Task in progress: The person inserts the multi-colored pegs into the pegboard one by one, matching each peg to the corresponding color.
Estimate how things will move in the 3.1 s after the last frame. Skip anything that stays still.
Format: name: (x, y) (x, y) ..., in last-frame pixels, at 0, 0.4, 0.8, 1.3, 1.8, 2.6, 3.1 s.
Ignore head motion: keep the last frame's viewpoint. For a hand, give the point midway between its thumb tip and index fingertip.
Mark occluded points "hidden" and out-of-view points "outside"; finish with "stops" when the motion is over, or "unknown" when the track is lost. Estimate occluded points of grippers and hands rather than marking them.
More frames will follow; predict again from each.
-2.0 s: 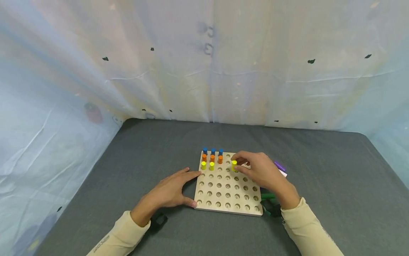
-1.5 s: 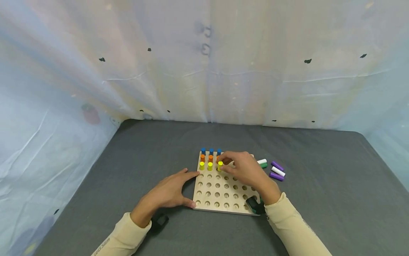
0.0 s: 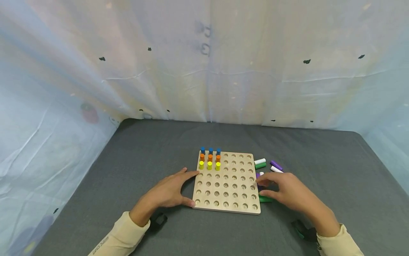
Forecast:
green peg: (266, 200) (266, 200) (265, 196) (265, 189) (272, 178) (267, 170) (235, 166)
right hand: (256, 190) (262, 202) (259, 199) (261, 191) (268, 180) (263, 173) (232, 168)

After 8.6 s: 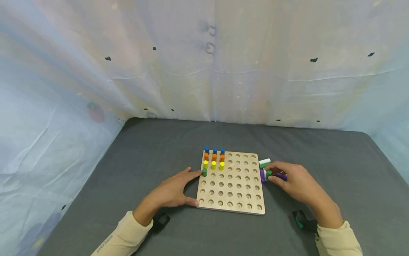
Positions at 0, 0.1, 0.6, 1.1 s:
green peg: (269, 174) (267, 174) (254, 171) (231, 167)
right hand: (264, 176) (263, 176) (250, 174) (228, 169)

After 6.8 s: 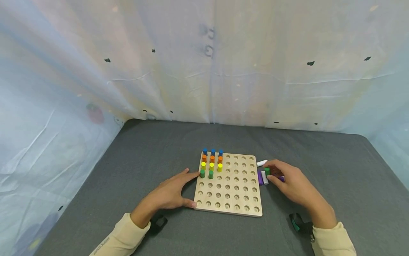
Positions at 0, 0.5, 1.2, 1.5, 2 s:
green peg: (268, 171) (271, 174) (269, 172) (259, 169) (233, 167)
right hand: (264, 173) (268, 175) (266, 174) (256, 170) (230, 168)

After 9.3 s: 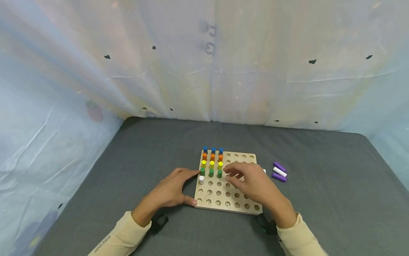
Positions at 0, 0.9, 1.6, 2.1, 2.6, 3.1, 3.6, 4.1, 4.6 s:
white peg: (280, 171) (278, 171) (278, 173) (278, 175) (277, 169) (283, 167) (278, 169) (276, 167) (254, 167)
purple peg: (280, 166) (280, 166) (280, 166) (273, 166) (272, 171) stops
right hand: (223, 177) (276, 169) (277, 171) (272, 176) (273, 170) (279, 167) (275, 169) (274, 167) (251, 168)

